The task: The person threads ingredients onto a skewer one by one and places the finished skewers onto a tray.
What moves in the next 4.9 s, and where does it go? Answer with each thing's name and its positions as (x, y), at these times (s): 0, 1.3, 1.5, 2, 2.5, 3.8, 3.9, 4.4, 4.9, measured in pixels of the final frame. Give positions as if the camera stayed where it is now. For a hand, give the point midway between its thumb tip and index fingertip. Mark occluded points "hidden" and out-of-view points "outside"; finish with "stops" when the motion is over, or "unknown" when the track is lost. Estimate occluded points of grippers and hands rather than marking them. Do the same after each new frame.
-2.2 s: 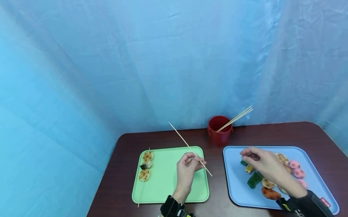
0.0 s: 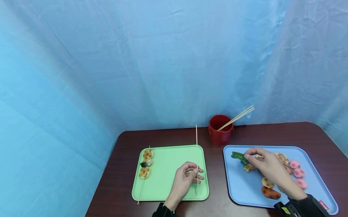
wooden skewer: (197, 154) (214, 165) (214, 165) (214, 165) (213, 164) (213, 167) (212, 167) (214, 169) (217, 167)
green pepper piece: (239, 156) (232, 137) (232, 137) (230, 141) (228, 144) (229, 150) (229, 150) (230, 153) (223, 159)
left hand: (200, 169) (209, 177) (209, 178) (208, 177) (207, 173) (209, 174) (209, 174) (210, 176) (214, 173)
right hand: (245, 154) (238, 137) (239, 137) (236, 140) (235, 143) (233, 146) (233, 145) (233, 148) (225, 155)

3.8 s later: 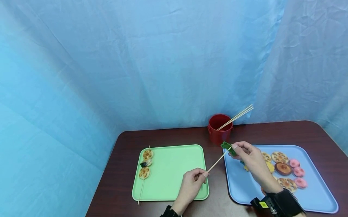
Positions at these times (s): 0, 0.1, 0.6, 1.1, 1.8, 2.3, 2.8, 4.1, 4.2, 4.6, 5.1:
wooden skewer: (213, 167) (212, 167) (214, 169) (217, 166) (217, 165) (216, 165) (213, 164) (207, 164) stops
green pepper piece: (229, 149) (229, 149) (230, 152) (223, 158) (219, 163) (216, 166) (212, 166) (205, 166) stops
right hand: (233, 145) (233, 145) (233, 148) (225, 155) (220, 158) (218, 162) (225, 157) (251, 164) (250, 165) (251, 167) (247, 165)

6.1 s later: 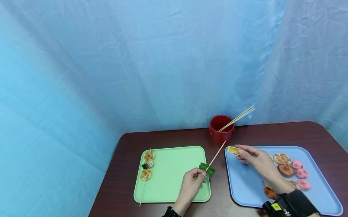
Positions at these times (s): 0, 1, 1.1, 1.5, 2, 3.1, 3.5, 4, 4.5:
yellow pepper piece: (235, 151) (233, 144) (233, 144) (231, 144) (229, 146) (222, 153) (219, 157) (216, 163) (214, 163)
right hand: (238, 147) (237, 142) (237, 142) (236, 141) (235, 143) (227, 148) (224, 152) (220, 158) (231, 151)

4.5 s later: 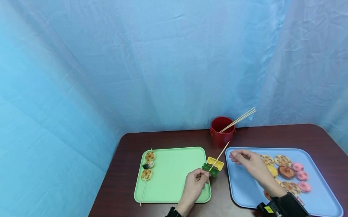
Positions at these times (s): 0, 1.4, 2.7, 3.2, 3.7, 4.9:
green pepper piece: hidden (248, 161) (240, 155) (236, 153) (233, 152) (232, 142)
right hand: (231, 152) (246, 156) (244, 150) (241, 148) (238, 148) (237, 141)

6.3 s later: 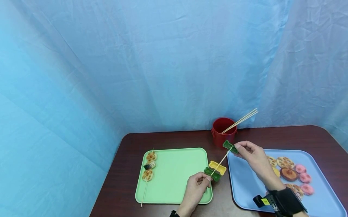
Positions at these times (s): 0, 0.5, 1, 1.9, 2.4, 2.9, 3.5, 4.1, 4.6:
wooden skewer: (214, 172) (215, 171) (215, 172) (200, 167) (184, 163) (169, 167) (158, 175) (159, 178) (160, 178)
green pepper piece: (213, 174) (213, 174) (213, 174) (199, 168) (184, 165) (169, 168) (159, 173) (159, 175) hidden
yellow pepper piece: (217, 168) (218, 167) (219, 168) (203, 162) (187, 157) (172, 160) (160, 166) (161, 167) (165, 166)
green pepper piece: (231, 147) (227, 151) (225, 157) (207, 154) (190, 150) (174, 153) (161, 159) stops
left hand: (212, 179) (212, 178) (213, 178) (199, 172) (184, 168) (170, 172) (160, 178) (159, 182) (168, 168)
right hand: (236, 145) (232, 149) (229, 155) (231, 153) (232, 153) (231, 154) (228, 157) (228, 158) (233, 157)

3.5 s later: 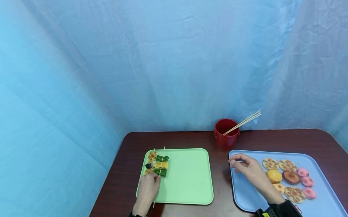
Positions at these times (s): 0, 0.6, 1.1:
left hand: (161, 178) (161, 181) (170, 168)

